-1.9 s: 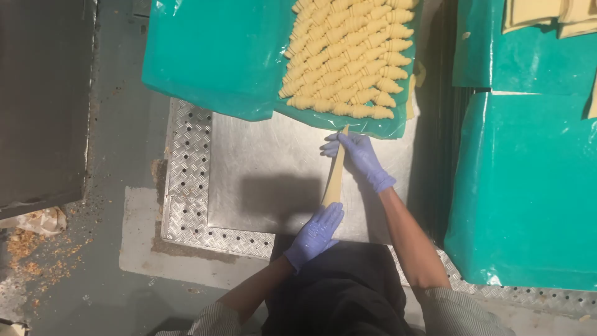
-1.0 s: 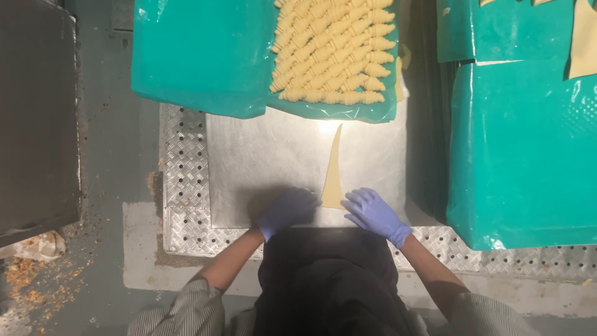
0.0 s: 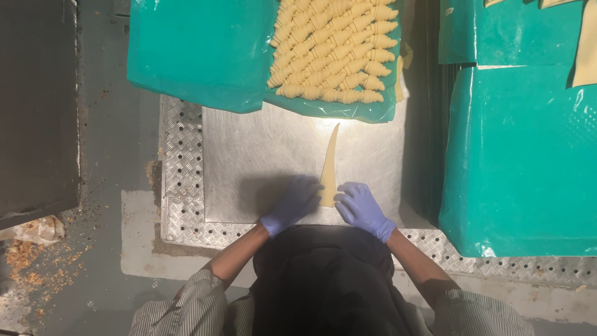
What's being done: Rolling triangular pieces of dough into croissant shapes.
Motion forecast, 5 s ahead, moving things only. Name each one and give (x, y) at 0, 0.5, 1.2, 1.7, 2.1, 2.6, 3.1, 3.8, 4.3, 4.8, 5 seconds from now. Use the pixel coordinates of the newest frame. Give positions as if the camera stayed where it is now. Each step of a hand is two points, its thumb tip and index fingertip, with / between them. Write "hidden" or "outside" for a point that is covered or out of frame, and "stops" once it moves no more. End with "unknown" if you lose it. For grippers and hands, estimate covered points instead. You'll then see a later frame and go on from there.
triangular croissant dough piece: (329, 177) (328, 177) (328, 176) (326, 177) (326, 178) (326, 177) (326, 177) (326, 175) (326, 171) (327, 170) (331, 163)
left hand: (319, 198)/(321, 187) (320, 206)/(313, 205) (323, 200)/(318, 198) (319, 205)/(314, 202) (317, 204)/(316, 202) (319, 204)/(318, 200) (319, 203)/(318, 198) (321, 198)/(321, 189) (323, 190)/(320, 182) (325, 179)/(326, 165) (321, 167)/(325, 161)
right hand: (338, 205)/(336, 198) (328, 212)/(335, 202) (327, 206)/(331, 201) (329, 207)/(329, 203) (329, 207)/(330, 202) (327, 207)/(328, 201) (328, 204)/(328, 197) (327, 198)/(327, 188) (328, 191)/(328, 181) (327, 182)/(337, 156) (331, 175)/(335, 139)

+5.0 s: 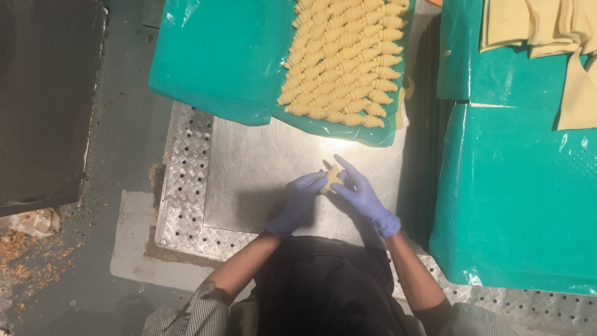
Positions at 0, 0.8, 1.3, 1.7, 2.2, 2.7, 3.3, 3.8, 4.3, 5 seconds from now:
triangular croissant dough piece: (332, 177) (354, 188) (357, 189) (356, 190) (354, 187) (356, 184) (353, 179) (354, 177) (301, 64) outside
left hand: (322, 180)/(326, 175) (344, 193)/(355, 184) (352, 196)/(363, 186) (349, 194)/(357, 176) (352, 197)/(362, 181) (351, 194)/(359, 179) (352, 188)/(360, 170) (348, 183)/(358, 172) (308, 69)/(304, 61) outside
right hand: (332, 187)/(338, 154) (358, 195)/(359, 160) (362, 200)/(361, 164) (363, 200)/(362, 163) (361, 198)/(362, 161) (365, 192)/(366, 159) (362, 187)/(362, 156) (358, 177)/(356, 144) (347, 144)/(345, 133) (343, 163)/(344, 150)

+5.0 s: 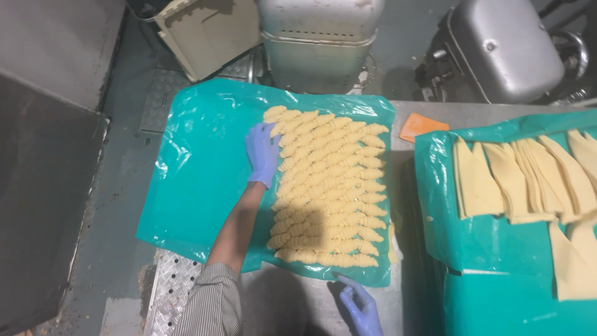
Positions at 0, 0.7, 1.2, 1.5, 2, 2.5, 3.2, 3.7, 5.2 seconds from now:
triangular croissant dough piece: (574, 271) (574, 271) outside outside outside outside outside (315, 325) (320, 333)
left hand: (280, 136)/(275, 125) (295, 265)/(294, 254) (337, 334)/(337, 325) outside/(367, 334) outside outside outside outside outside
right hand: (340, 295)/(340, 277) (591, 323)/outside (594, 297)/(596, 280) outside outside outside (310, 333)/(302, 328) (315, 288)/(308, 288) outside

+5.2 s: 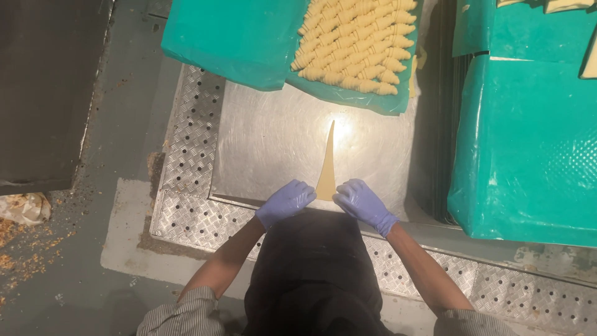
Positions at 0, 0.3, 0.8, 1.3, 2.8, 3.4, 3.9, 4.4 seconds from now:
left hand: (304, 208)/(311, 199) (312, 200)/(313, 196) (317, 195)/(315, 194) (316, 191)/(319, 177) (321, 199)/(321, 194) (318, 197)/(321, 194) (317, 195)/(324, 188) (321, 192)/(324, 185)
right hand: (339, 203)/(336, 198) (338, 201)/(336, 199) (333, 197)/(333, 191) (335, 194)/(334, 187) (330, 200)/(330, 194) (329, 198)/(329, 192) (329, 197)/(328, 190) (327, 193)/(328, 186)

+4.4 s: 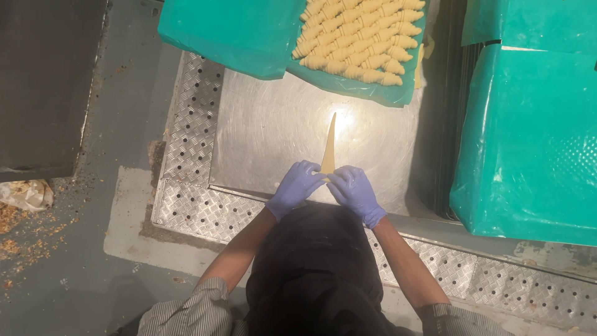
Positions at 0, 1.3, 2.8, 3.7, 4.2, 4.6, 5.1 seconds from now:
triangular croissant dough piece: (328, 162) (330, 163) (399, 170) (412, 168) (419, 169) stops
left hand: (323, 184)/(327, 177) (326, 177)/(327, 167) (402, 178)/(404, 165) (420, 174)/(420, 162) (428, 173)/(427, 156) stops
right hand: (330, 185)/(331, 178) (331, 178)/(331, 168) (414, 178)/(411, 140) (431, 176)/(430, 138) (441, 177)/(440, 140) stops

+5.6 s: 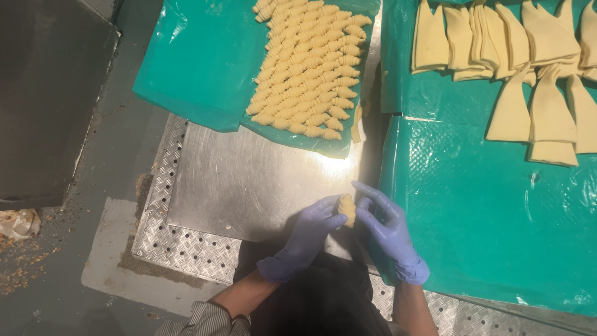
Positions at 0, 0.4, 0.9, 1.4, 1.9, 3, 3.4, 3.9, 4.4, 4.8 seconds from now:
triangular croissant dough piece: (347, 210) (346, 217) (264, 57) (266, 29) stops
triangular croissant dough piece: (585, 119) (585, 119) (585, 119) (585, 119) (585, 119) outside outside (324, 184) (274, 231) (272, 222)
left hand: (343, 218)/(348, 198) (339, 220)/(354, 209) (273, 69)/(268, 61) (269, 40)/(266, 27) (258, 44)/(243, 19) (331, 222)/(331, 214) (335, 222)/(337, 213) (297, 213)/(316, 194) (262, 228)/(282, 219) (260, 224)/(281, 221)
right hand: (354, 213)/(355, 185) (349, 209)/(356, 177) (348, 199)/(362, 182) (351, 216)/(366, 202) (379, 201)/(388, 191) (573, 138)/(574, 127) outside (342, 209)/(335, 201) (295, 213)/(274, 220) (276, 204)/(272, 203)

